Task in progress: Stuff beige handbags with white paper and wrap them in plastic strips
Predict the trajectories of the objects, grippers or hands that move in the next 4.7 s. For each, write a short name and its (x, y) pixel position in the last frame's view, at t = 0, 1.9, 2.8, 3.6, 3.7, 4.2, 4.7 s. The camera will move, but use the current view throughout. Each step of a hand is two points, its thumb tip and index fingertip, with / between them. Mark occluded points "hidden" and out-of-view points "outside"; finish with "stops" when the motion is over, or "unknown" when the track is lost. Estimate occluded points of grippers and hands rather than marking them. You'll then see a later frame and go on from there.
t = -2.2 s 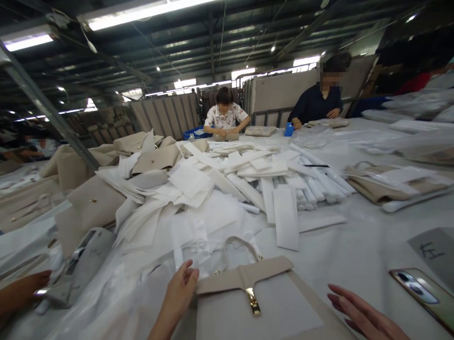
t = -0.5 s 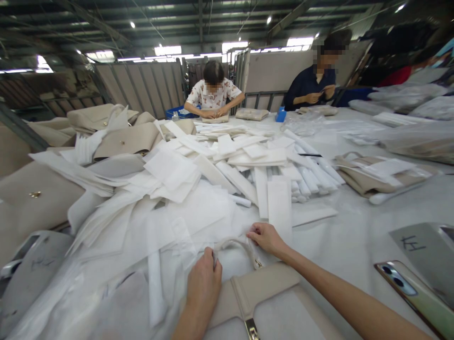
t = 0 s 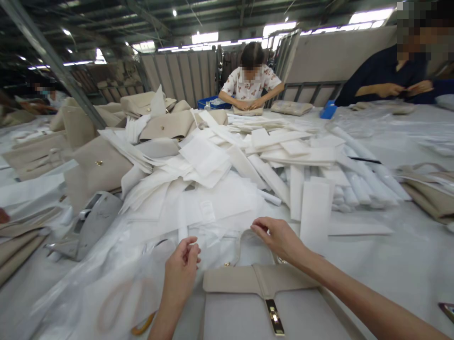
beige handbag with gold clasp: (273, 314) (269, 318) (270, 322) outside outside outside outside
clear plastic strip: (223, 236) (228, 250) (228, 247) hidden hidden hidden hidden
left hand: (200, 243)/(199, 240) (231, 261)/(225, 265) (223, 233)/(222, 230) outside outside outside outside
right hand: (254, 227)/(256, 232) (233, 256)/(240, 266) (233, 256)/(239, 265) outside/(281, 337) outside outside outside

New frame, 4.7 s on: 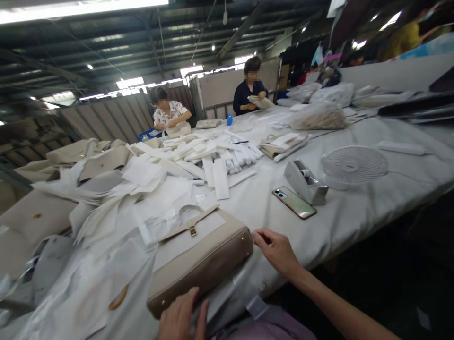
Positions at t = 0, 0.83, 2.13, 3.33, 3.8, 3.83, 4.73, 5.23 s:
beige handbag with gold clasp: (200, 257) (196, 252) (196, 243) (201, 244) (199, 245) (199, 246) (195, 248) (195, 246)
left hand: (202, 299)/(196, 287) (207, 262)/(203, 249) (185, 280)/(176, 256) (190, 271)/(180, 258) unknown
right hand: (253, 233)/(251, 236) (250, 255)/(245, 245) (220, 239)/(211, 222) (223, 220)/(216, 222) (226, 212)/(226, 213) (227, 215)/(226, 215) (231, 254)/(217, 239) (228, 239)/(222, 239)

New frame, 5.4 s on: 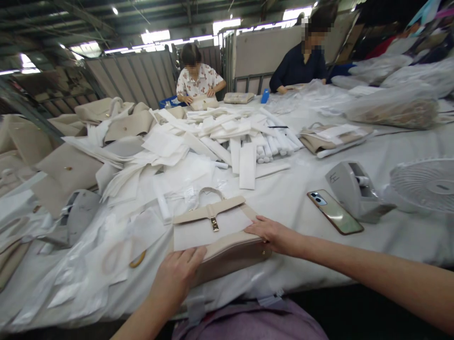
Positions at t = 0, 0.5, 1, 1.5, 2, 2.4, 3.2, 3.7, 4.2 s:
left hand: (188, 269)/(204, 251) (173, 272)/(178, 266) (187, 266)/(207, 247) (203, 264)/(223, 237) (211, 262)/(232, 245) (216, 261)/(227, 240) (159, 270)/(165, 271) (156, 275)/(164, 258) (188, 288)/(201, 270)
right hand: (260, 244)/(244, 236) (256, 239)/(241, 232) (260, 241)/(243, 234) (265, 245)/(239, 233) (257, 245)/(241, 240) (248, 257)/(230, 241) (227, 245)/(212, 242) (234, 247)/(215, 244) (234, 257)/(215, 251)

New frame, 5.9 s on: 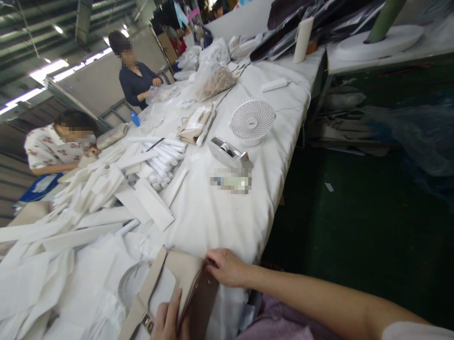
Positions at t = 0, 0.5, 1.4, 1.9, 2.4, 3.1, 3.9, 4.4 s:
beige handbag with gold clasp: (170, 297) (176, 291) (177, 285) (173, 290) (167, 309) outside outside (154, 336)
left hand: (183, 302)/(179, 276) (178, 298)/(180, 271) (191, 286)/(188, 262) (191, 287)/(202, 261) (198, 289)/(204, 262) (184, 339)/(176, 307) outside outside
right hand: (206, 267)/(205, 266) (201, 276)/(198, 269) (208, 269)/(199, 268) (207, 261)/(203, 262) (207, 262)/(205, 262) (190, 280)/(180, 289) (159, 326)/(166, 327) (171, 328)/(152, 321)

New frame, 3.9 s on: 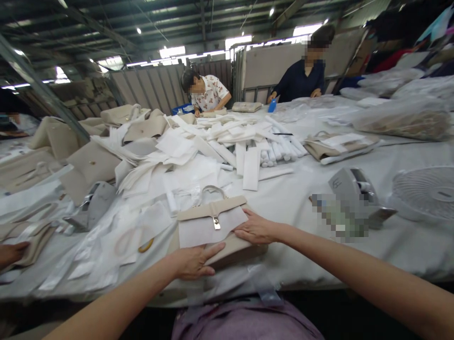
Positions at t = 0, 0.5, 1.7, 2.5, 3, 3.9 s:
left hand: (212, 270)/(223, 243) (207, 271)/(217, 250) (209, 290)/(208, 275) (171, 257)/(180, 237) (187, 268)/(193, 249) (215, 265)/(224, 251)
right hand: (238, 232)/(233, 237) (230, 241)/(223, 225) (231, 249)/(224, 244) (228, 245)/(225, 238) (235, 253)/(226, 242) (236, 244)/(232, 240)

